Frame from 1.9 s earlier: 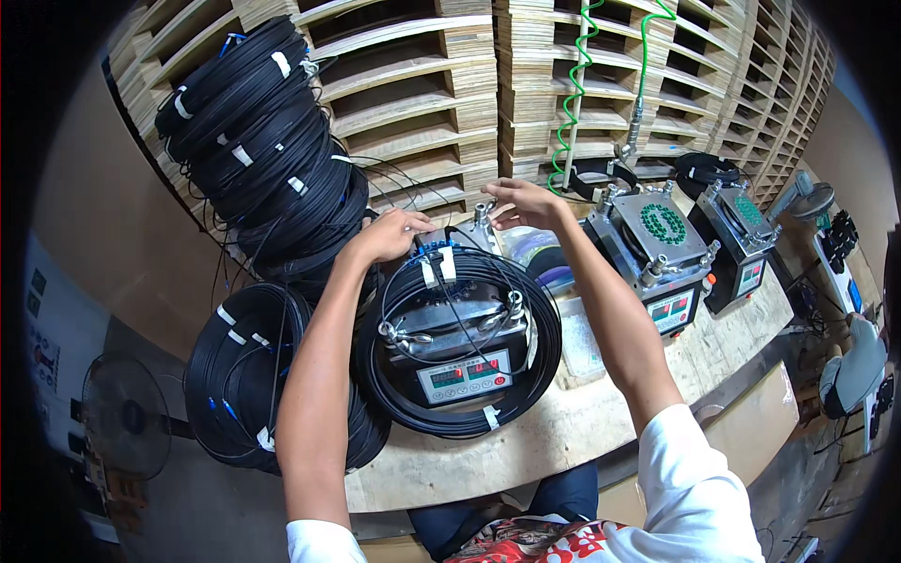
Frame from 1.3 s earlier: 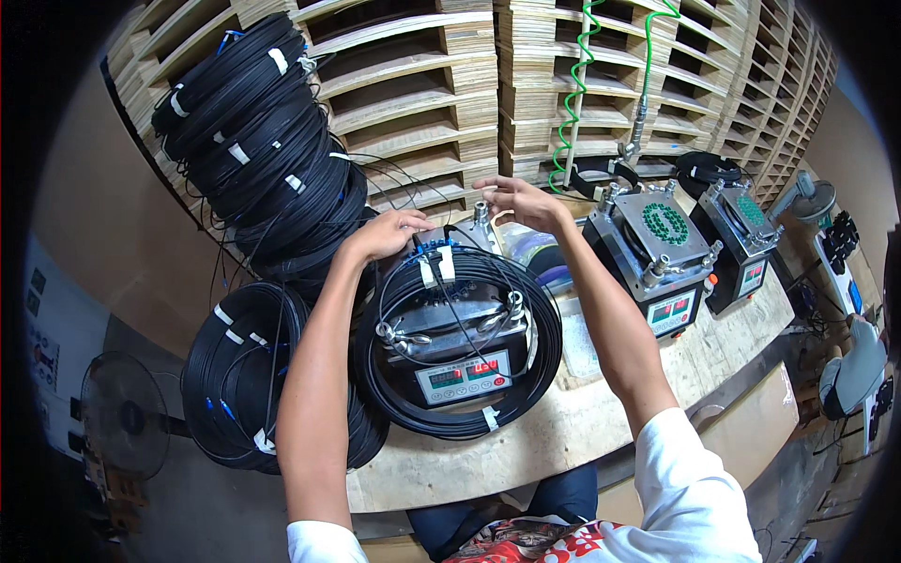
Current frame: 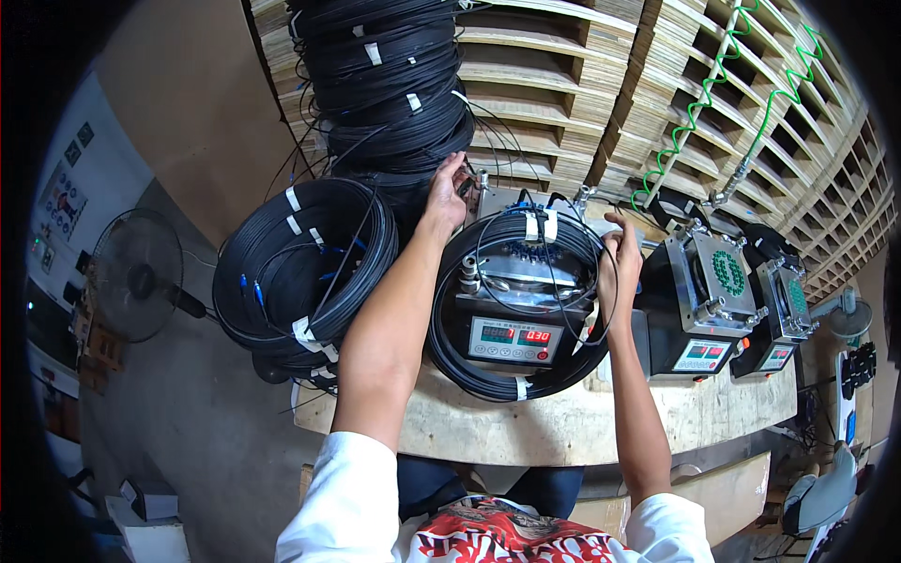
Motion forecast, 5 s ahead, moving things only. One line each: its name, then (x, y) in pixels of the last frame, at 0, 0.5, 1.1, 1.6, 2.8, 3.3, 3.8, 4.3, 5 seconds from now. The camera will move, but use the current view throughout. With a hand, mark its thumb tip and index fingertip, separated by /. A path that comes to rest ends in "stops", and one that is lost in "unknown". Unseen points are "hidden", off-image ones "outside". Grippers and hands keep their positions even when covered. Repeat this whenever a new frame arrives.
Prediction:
left hand: (459, 154)/(457, 159) (449, 153)/(455, 164) (471, 159)/(471, 176) (465, 266)/(466, 252) (448, 285)/(437, 278) (448, 286)/(441, 285) (443, 284)/(436, 280) stops
right hand: (612, 238)/(610, 221) (610, 235)/(607, 225) (611, 237)/(609, 229) (616, 233)/(610, 220) (614, 237)/(607, 228) (616, 242)/(614, 229) (547, 292)/(608, 263) (603, 300)/(612, 294) (611, 296)/(612, 294)

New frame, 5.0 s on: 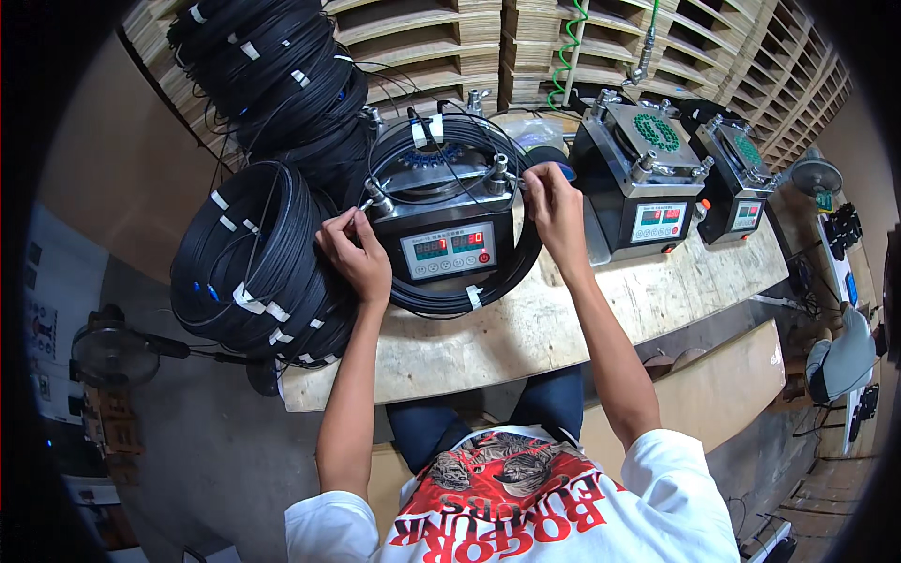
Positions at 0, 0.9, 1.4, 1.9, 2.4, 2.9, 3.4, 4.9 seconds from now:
left hand: (362, 215)/(357, 215) (360, 206)/(340, 191) (358, 205)/(351, 184) (340, 185)/(349, 173) (334, 196)/(352, 176) (351, 210)/(346, 201) (365, 220)/(355, 213) (373, 115)/(369, 115)
right hand: (527, 176)/(529, 175) (487, 245)/(495, 220) (477, 256)/(485, 235) (540, 193)/(542, 187) (541, 153)/(534, 181) (538, 165)/(540, 163) (520, 183)/(538, 192) (485, 93)/(487, 99)

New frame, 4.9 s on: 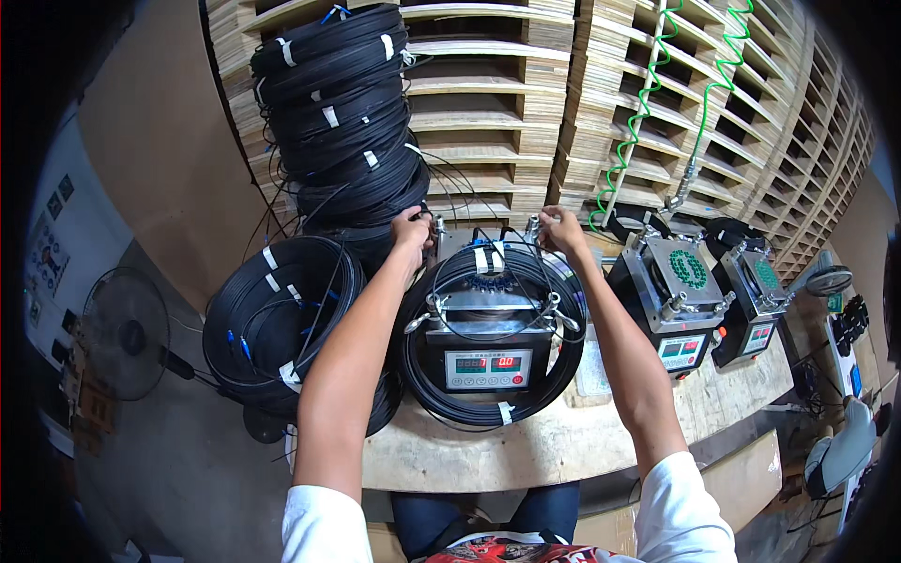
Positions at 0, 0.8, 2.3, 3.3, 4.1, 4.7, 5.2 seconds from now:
left hand: (428, 212)/(424, 210) (432, 217)/(425, 219) (424, 215)/(413, 208) (437, 221)/(415, 211) (435, 204)/(405, 204) (424, 204)/(405, 208) (427, 211)/(416, 215)

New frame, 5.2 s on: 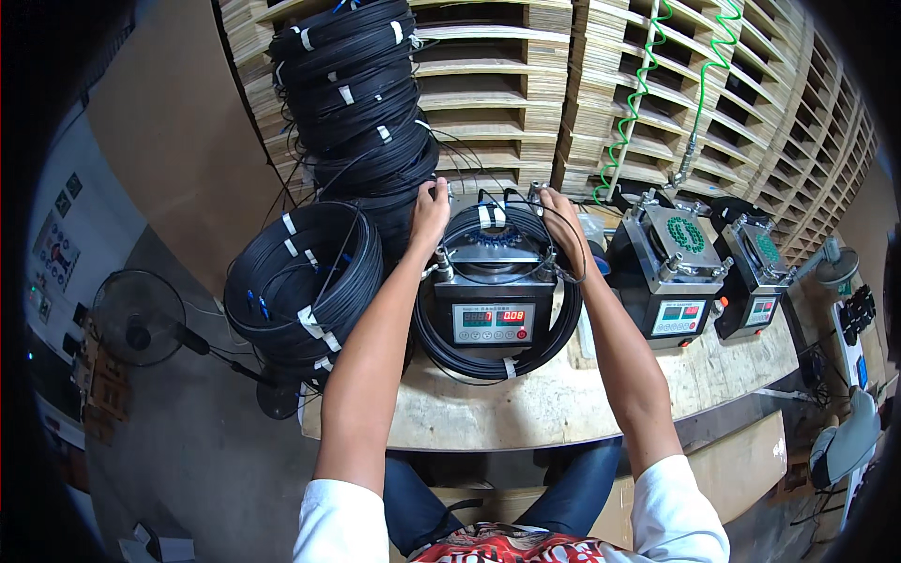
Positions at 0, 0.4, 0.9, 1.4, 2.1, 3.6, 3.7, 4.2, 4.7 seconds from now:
right hand: (540, 189)/(539, 193) (531, 188)/(531, 192) (537, 188)/(534, 188) (540, 191)/(545, 200) (545, 188)/(547, 197) (544, 186)/(543, 183) (542, 187)/(543, 180) (549, 177)/(547, 186) (560, 175)/(546, 179)

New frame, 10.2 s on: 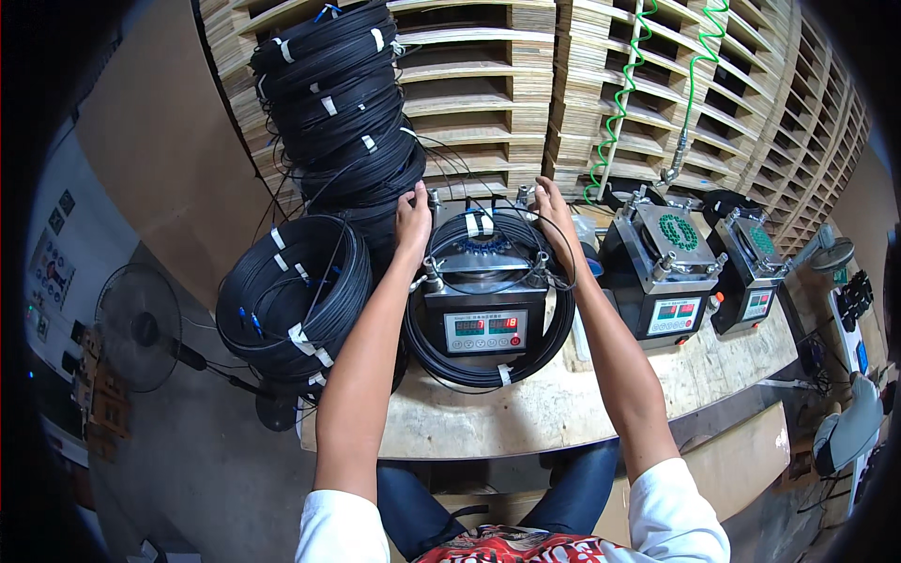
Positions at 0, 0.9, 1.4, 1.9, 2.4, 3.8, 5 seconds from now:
left hand: (424, 183)/(415, 195) (422, 185)/(406, 196) (427, 184)/(417, 196) (426, 184)/(412, 194) (435, 183)/(411, 193) (433, 185)/(402, 187) (442, 192)/(415, 189)

